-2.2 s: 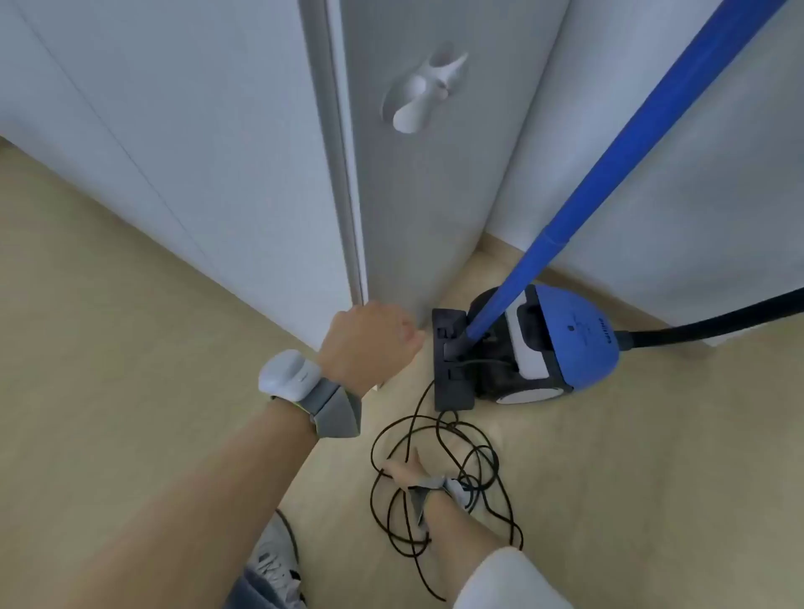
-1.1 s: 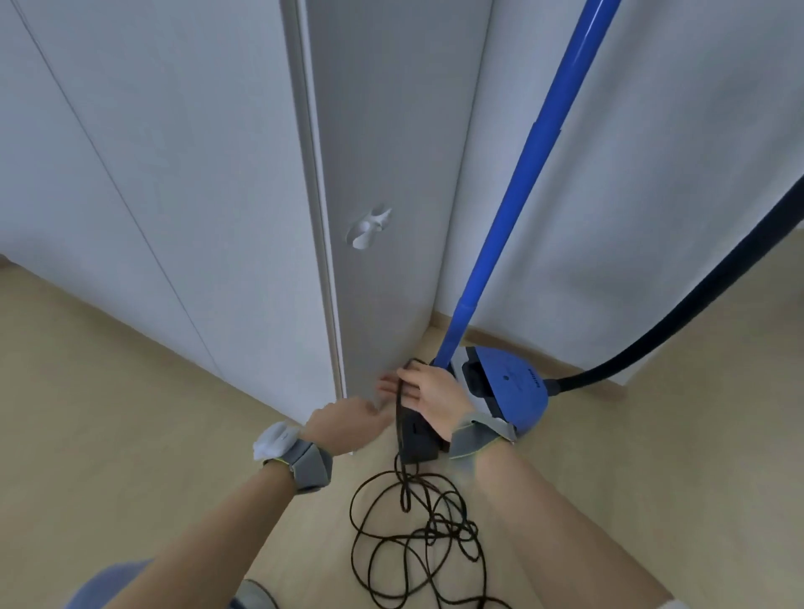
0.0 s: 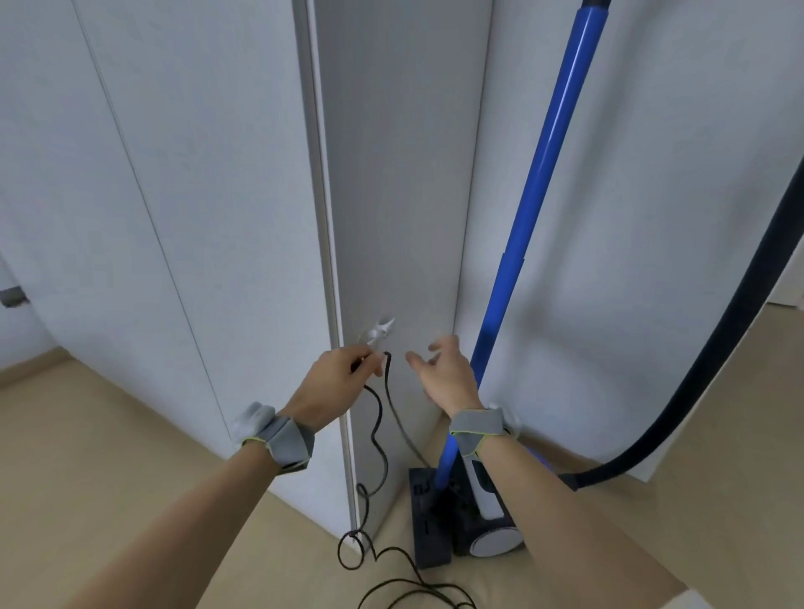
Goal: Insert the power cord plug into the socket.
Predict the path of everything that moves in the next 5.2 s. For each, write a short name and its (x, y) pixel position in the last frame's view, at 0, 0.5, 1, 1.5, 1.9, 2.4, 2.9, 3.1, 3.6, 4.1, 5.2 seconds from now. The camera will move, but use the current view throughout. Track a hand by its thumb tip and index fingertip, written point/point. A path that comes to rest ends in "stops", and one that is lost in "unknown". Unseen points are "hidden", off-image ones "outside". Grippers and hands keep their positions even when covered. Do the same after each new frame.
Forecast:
black power cord: (374, 490) (372, 448) (361, 455) (375, 451) (389, 462) (400, 467) (392, 490) (391, 487) (370, 464) (383, 472) (375, 466)
left hand: (378, 352)/(377, 378) (379, 325)/(363, 348) (355, 320)/(374, 300) (362, 328)/(381, 305) (364, 337)/(386, 315) (357, 345)/(385, 308) (356, 341)/(378, 315) (356, 342)/(377, 317) (359, 341)/(379, 316) (345, 362)/(372, 323) (349, 365)/(378, 318)
right hand: (411, 351)/(427, 349) (415, 302)/(410, 312) (400, 316)/(403, 321) (398, 333)/(393, 330) (367, 366)/(357, 375) (362, 371)/(360, 383) (396, 327)/(395, 337) (396, 312)/(397, 322) (398, 324)/(387, 331) (372, 347)/(371, 352) (405, 323)/(402, 336)

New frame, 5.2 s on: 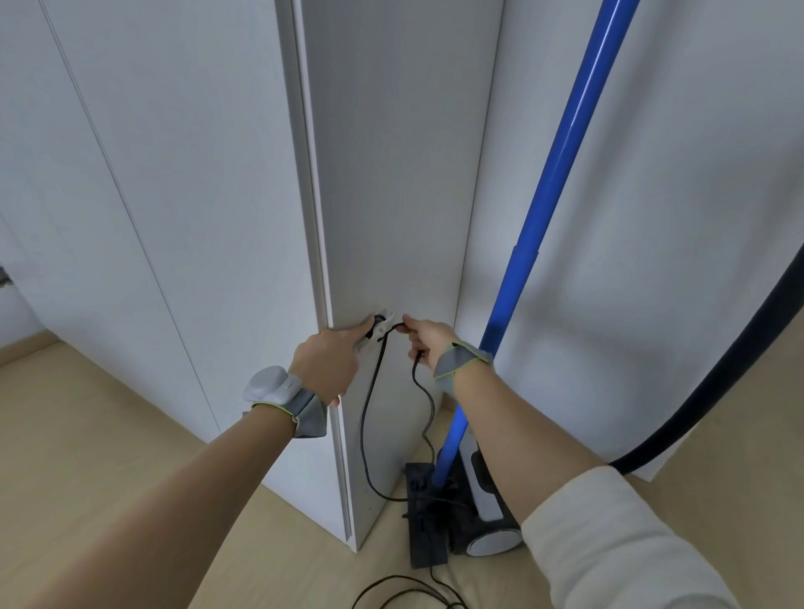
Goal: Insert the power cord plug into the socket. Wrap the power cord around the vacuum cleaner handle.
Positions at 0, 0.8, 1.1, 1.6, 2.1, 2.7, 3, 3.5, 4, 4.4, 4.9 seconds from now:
black power cord: (368, 477) (374, 493) (379, 461) (373, 477) (364, 463) (363, 465) (361, 467) (366, 461) (364, 466) (366, 466) (364, 456)
left hand: (341, 366)/(374, 314) (336, 344)/(370, 319) (336, 344)/(376, 318) (339, 349)/(375, 319) (336, 349)/(378, 316) (342, 348)/(376, 316) (335, 339)/(361, 328) (346, 339)/(373, 322) (336, 345)/(370, 327) (337, 354)/(368, 322) (345, 355)/(373, 320)
right hand: (404, 318)/(400, 333) (378, 333)/(369, 346) (357, 352)/(351, 373) (355, 359)/(352, 383) (410, 355)/(413, 369) (398, 289)/(393, 304) (393, 315)/(380, 326) (356, 371)/(344, 387) (364, 368)/(370, 395) (362, 368)/(370, 395) (400, 325)/(400, 341)

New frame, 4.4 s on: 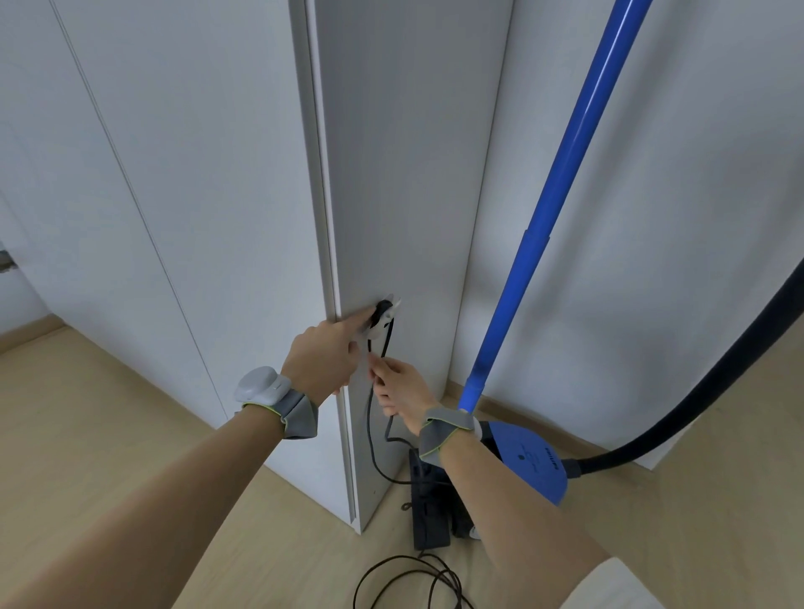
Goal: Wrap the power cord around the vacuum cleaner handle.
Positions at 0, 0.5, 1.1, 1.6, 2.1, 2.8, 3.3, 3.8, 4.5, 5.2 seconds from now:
black power cord: (373, 450) (371, 440) (369, 440) (368, 445) (369, 456) (370, 439) (369, 441) (357, 444) (370, 439) (370, 448)
left hand: (345, 338)/(376, 306) (353, 339)/(381, 305) (352, 336)/(377, 306) (348, 333)/(375, 312) (342, 332)/(373, 305) (349, 340)/(379, 300) (349, 338)/(378, 303) (346, 316)/(370, 299) (350, 333)/(375, 301) (350, 333)/(376, 304)
right hand: (369, 353)/(377, 380) (407, 311)/(407, 326) (403, 288)/(404, 297) (390, 289)/(395, 311) (360, 349)/(352, 353) (407, 309)/(404, 321) (400, 283)/(393, 292) (357, 355)/(348, 366) (410, 342)/(410, 353) (416, 295)/(415, 310)

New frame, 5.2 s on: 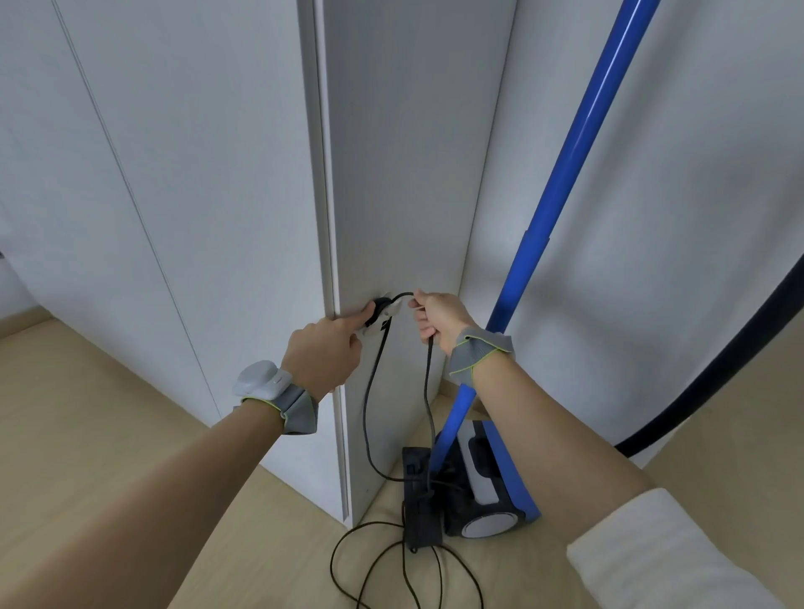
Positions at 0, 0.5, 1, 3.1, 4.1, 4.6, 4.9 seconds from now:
black power cord: (367, 446) (367, 443) (367, 457) (372, 487) (370, 468) (393, 475) (386, 477)
right hand: (414, 294)/(413, 308) (389, 302)/(381, 316) (353, 359)/(348, 363) (376, 596)/outside (420, 362)/(425, 377) (426, 288)/(426, 288) (420, 265)/(413, 266)

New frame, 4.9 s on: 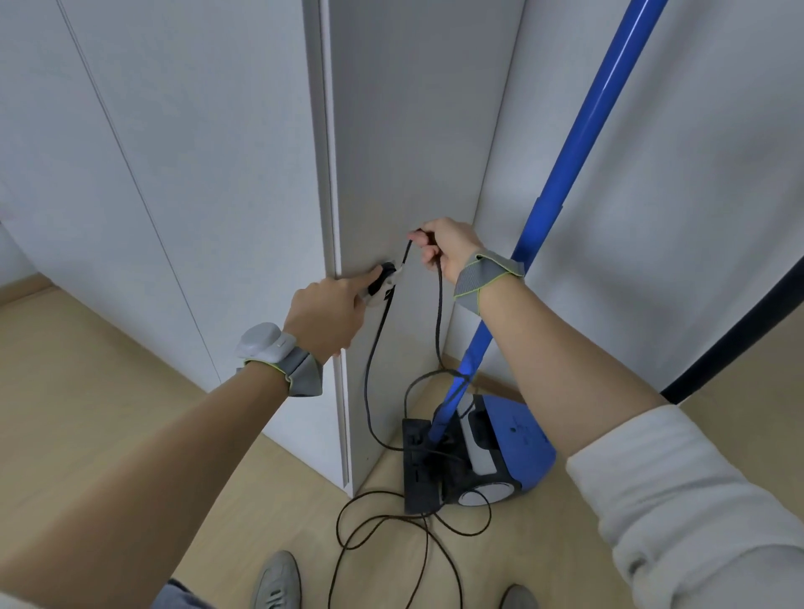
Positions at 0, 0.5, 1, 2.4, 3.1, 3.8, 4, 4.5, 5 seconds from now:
black power cord: (387, 446) (390, 441) (376, 447) (385, 446) (351, 455) (339, 484) (344, 489) (389, 454) (376, 441)
left hand: (351, 288)/(384, 264) (345, 285)/(358, 285) (351, 294)/(382, 269) (348, 296)/(378, 272) (348, 294)/(381, 266) (353, 293)/(380, 264) stops
right hand: (426, 234)/(418, 234) (384, 270)/(382, 289) (364, 331)/(355, 343) (403, 258)/(403, 275) (372, 289)/(371, 316) (358, 336)/(347, 345) (377, 351)/(370, 368) (404, 412)/(403, 392) (397, 400)/(394, 411)

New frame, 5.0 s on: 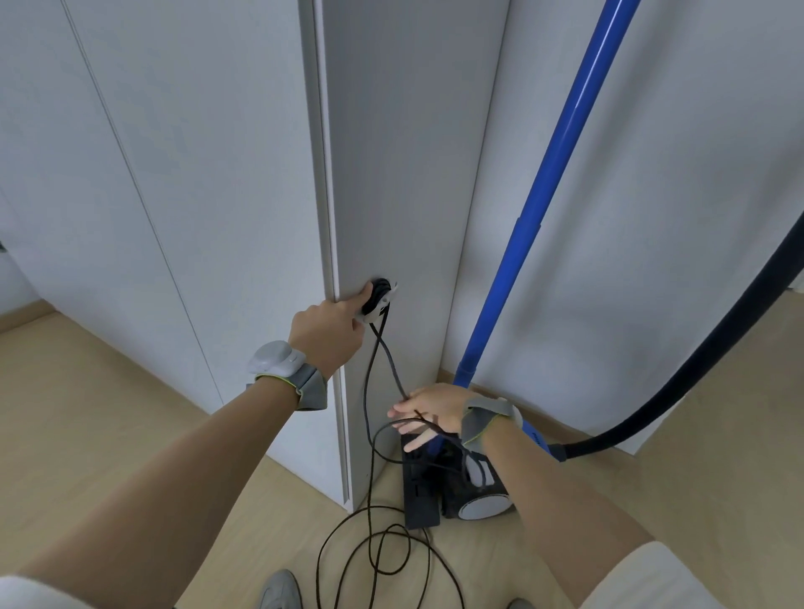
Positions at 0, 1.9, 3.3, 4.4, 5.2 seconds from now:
black power cord: (374, 448) (401, 473) (393, 455) (387, 456) (379, 447)
left hand: (350, 313)/(371, 280) (356, 348)/(367, 285) (357, 323)/(367, 278) (353, 334)/(366, 313) (351, 310)/(374, 279)
right hand: (394, 410)/(391, 420) (460, 524)/(464, 528) (401, 267)/(399, 273) (363, 289)/(358, 303) (378, 345)/(378, 364)

